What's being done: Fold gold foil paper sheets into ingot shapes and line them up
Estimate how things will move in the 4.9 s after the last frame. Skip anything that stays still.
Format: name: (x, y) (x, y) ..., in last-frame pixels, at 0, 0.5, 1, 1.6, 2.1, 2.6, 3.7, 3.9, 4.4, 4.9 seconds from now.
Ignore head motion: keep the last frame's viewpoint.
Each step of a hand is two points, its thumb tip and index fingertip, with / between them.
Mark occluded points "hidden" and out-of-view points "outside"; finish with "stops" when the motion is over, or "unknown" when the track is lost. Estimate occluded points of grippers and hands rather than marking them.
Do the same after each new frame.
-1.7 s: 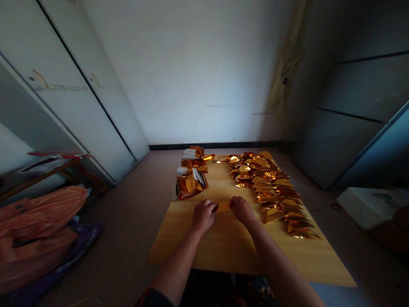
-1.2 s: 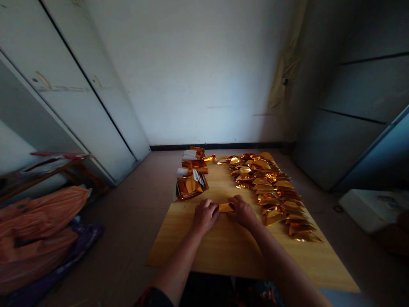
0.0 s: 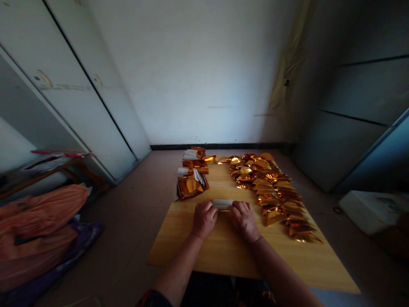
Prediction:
left hand: (216, 211)/(217, 213) (216, 211)/(218, 213) (215, 212)/(218, 213) (212, 207)/(217, 208) stops
right hand: (231, 212)/(228, 210) (229, 214)/(229, 214) (230, 211)/(229, 213) (230, 204)/(229, 207) (231, 204)/(230, 205) (231, 203)/(230, 204) (224, 206)/(229, 204) (223, 208)/(229, 203) (235, 205)/(231, 205) (233, 205)/(230, 202)

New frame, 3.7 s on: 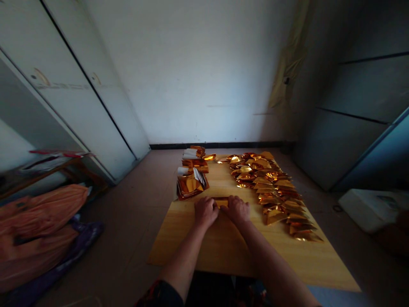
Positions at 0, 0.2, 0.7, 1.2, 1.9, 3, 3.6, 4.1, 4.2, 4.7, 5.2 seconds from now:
gold foil paper sheet: (221, 202) (221, 203) (222, 203) (223, 203) (222, 204) (223, 205) (222, 208) (222, 211) stops
left hand: (215, 207)/(215, 207) (216, 207)/(215, 207) (210, 208)/(215, 207) (214, 206)/(215, 205) (214, 211)/(218, 211) (214, 211)/(217, 204) (211, 214)/(217, 209) (210, 214)/(219, 210) (210, 215)/(219, 210) (216, 218)/(220, 212) (217, 211)/(220, 200)
right hand: (225, 205)/(229, 203) (223, 207)/(230, 203) (235, 205)/(231, 204) (233, 205)/(231, 201) (234, 204)/(229, 199) (232, 209)/(230, 207) (230, 213)/(227, 213) (229, 216)/(228, 218) (229, 218)/(228, 219) (229, 224)/(227, 219) (233, 210)/(229, 197)

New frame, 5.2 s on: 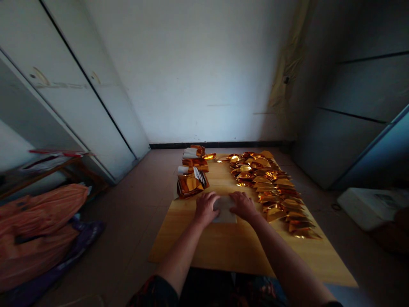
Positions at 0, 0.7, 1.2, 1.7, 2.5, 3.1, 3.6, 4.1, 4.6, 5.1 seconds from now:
left hand: (217, 210)/(220, 199) (218, 210)/(221, 202) (217, 210)/(222, 208) (216, 221)/(220, 213) (222, 223)/(221, 215) (220, 222)/(222, 214) (220, 225)/(223, 217) (224, 230)/(226, 218) (224, 228)/(225, 220) (220, 214)/(223, 213)
right hand: (233, 208)/(229, 195) (230, 205)/(229, 207) (234, 213)/(232, 214) (234, 219)/(229, 214) (233, 217)/(230, 215) (234, 218)/(230, 217) (229, 214)/(230, 215) (230, 214)/(230, 214) (234, 211)/(229, 212) (230, 221)/(227, 222)

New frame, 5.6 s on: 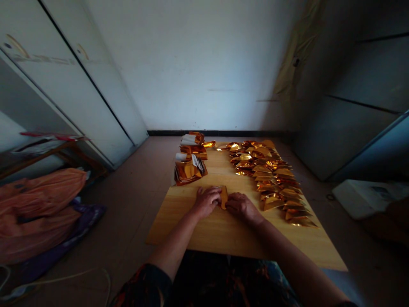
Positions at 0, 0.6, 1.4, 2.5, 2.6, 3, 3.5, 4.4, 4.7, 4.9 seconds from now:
left hand: (215, 201)/(221, 202) (215, 200)/(220, 203) (217, 214)/(223, 209) (220, 207)/(222, 209) (219, 206)/(221, 208) (218, 206)/(220, 208) (215, 211)/(222, 210) (214, 215)/(222, 208) stops
right hand: (226, 206)/(225, 208) (230, 207)/(227, 202) (228, 207)/(224, 204) (229, 205)/(223, 201) (228, 206)/(222, 203) (225, 207)/(222, 206) (225, 206)/(223, 207) (221, 200)/(223, 199) stops

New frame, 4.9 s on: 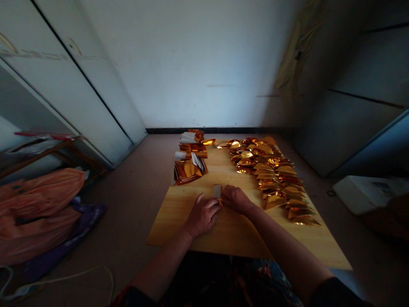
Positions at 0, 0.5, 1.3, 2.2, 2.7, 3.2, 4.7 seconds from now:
gold foil paper sheet: (219, 194) (220, 195) (221, 195) (220, 198) (220, 203) stops
left hand: (216, 214)/(224, 207) (222, 213)/(224, 210) (217, 204)/(218, 204) (215, 204)/(219, 204) (216, 211)/(218, 206) (216, 208)/(217, 209) (213, 215)/(219, 213)
right hand: (223, 198)/(224, 199) (229, 195)/(224, 197) (227, 205)/(225, 202) (225, 208)/(223, 205) (222, 214)/(221, 213) (223, 207)/(223, 208) (227, 201)/(227, 202)

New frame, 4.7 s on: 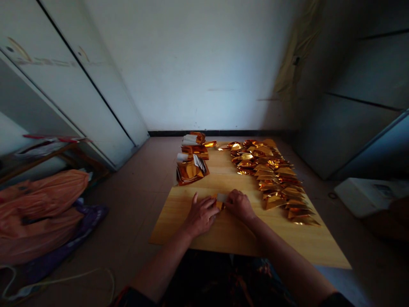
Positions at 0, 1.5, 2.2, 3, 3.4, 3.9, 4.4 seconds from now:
left hand: (214, 215)/(220, 213) (218, 217)/(223, 210) (213, 206)/(215, 207) (216, 211)/(217, 202) (214, 212)/(214, 208) (215, 213)/(217, 200) (215, 212)/(215, 207)
right hand: (228, 201)/(228, 203) (223, 201)/(227, 198) (225, 214)/(223, 214) (221, 210)/(218, 213) (222, 210)/(220, 210) (220, 207)/(219, 207) (215, 205)/(219, 203)

